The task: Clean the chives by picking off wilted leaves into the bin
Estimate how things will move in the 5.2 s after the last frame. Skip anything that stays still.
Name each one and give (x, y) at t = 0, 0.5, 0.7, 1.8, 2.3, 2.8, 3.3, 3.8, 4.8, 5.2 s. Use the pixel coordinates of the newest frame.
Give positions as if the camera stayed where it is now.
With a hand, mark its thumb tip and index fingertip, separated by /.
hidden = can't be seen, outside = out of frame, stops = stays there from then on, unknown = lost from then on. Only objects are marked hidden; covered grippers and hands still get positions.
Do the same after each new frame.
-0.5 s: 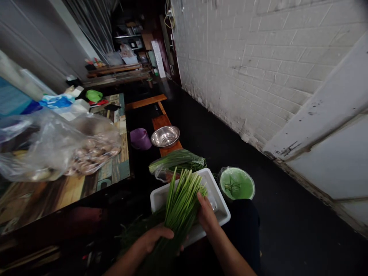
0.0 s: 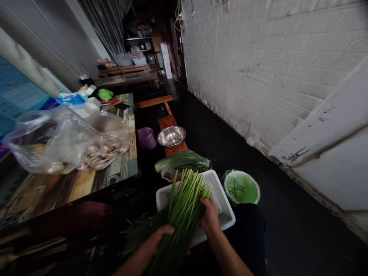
left hand: (175, 230)/(186, 240) (174, 243)/(184, 243) (174, 244)/(185, 243) unknown
right hand: (201, 202)/(202, 197) (203, 185)/(205, 179) (198, 192)/(201, 188) (239, 176)/(238, 179) (257, 185)/(256, 189) (223, 178)/(221, 177) (202, 189)/(202, 185) (206, 186)/(207, 189) (245, 182)/(244, 181) (253, 192)/(254, 193)

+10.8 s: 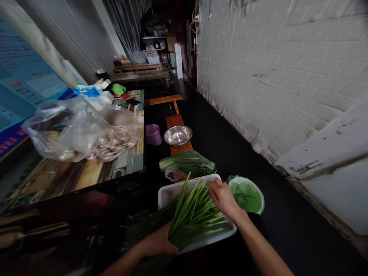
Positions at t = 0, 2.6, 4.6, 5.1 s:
right hand: (210, 188)/(207, 187) (214, 184)/(215, 189) (223, 206)/(221, 210) (245, 190)/(245, 188)

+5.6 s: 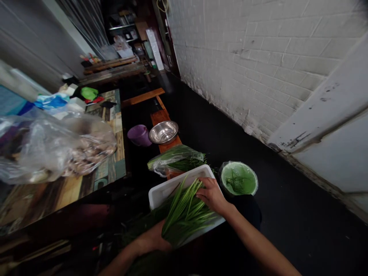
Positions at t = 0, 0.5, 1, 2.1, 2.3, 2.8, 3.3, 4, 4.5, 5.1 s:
bunch of green chives: (183, 216) (180, 219) (180, 218) (183, 213) (183, 208) (180, 206) (184, 203) (177, 203) (180, 200) (185, 214)
left hand: (169, 254)/(184, 220) (167, 257)/(180, 221) (171, 254)/(183, 218) (168, 249)/(181, 216) (171, 243)/(181, 213) (175, 237)/(176, 206) (177, 234)/(180, 205) (171, 229)/(170, 206) (177, 230)/(176, 204) (177, 253)/(187, 237)
right hand: (197, 196)/(196, 196) (194, 197)/(190, 193) (192, 195)/(193, 201) (244, 173)/(243, 173) (234, 174)/(232, 176) (207, 190)/(206, 194) (226, 182)/(224, 187) (257, 182)/(256, 183) (208, 188)/(202, 185) unknown

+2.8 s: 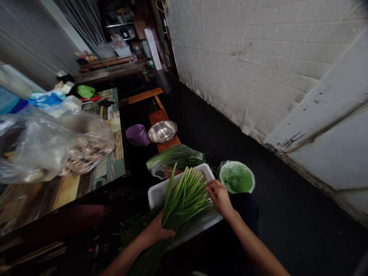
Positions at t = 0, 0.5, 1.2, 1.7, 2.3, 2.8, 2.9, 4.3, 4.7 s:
bunch of green chives: (181, 204) (184, 201) (178, 201) (180, 198) (185, 211) (179, 210) (179, 209) (180, 207) (182, 205)
left hand: (176, 234)/(176, 204) (178, 230)/(180, 203) (172, 226)/(170, 204) (178, 226)/(176, 202) (178, 249)/(188, 234) (173, 244)/(180, 214) (171, 244)/(179, 214) (167, 239)/(178, 212) (172, 235)/(180, 212)
right hand: (207, 187)/(206, 192) (225, 180)/(223, 185) (255, 181)/(253, 182) (208, 186)/(201, 183) unknown

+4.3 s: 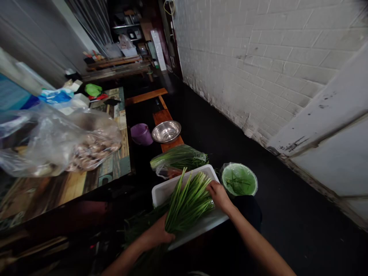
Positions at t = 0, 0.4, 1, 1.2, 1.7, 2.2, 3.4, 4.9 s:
left hand: (172, 237)/(182, 212) (177, 234)/(184, 212) (179, 217)/(181, 214) (174, 235)/(178, 208) unknown
right hand: (206, 186)/(208, 192) (217, 179)/(218, 186) (255, 182)/(256, 187) (245, 175)/(246, 179) (199, 191)/(198, 186) (209, 182)/(209, 184) (247, 179)/(250, 182) (246, 170)/(243, 173)

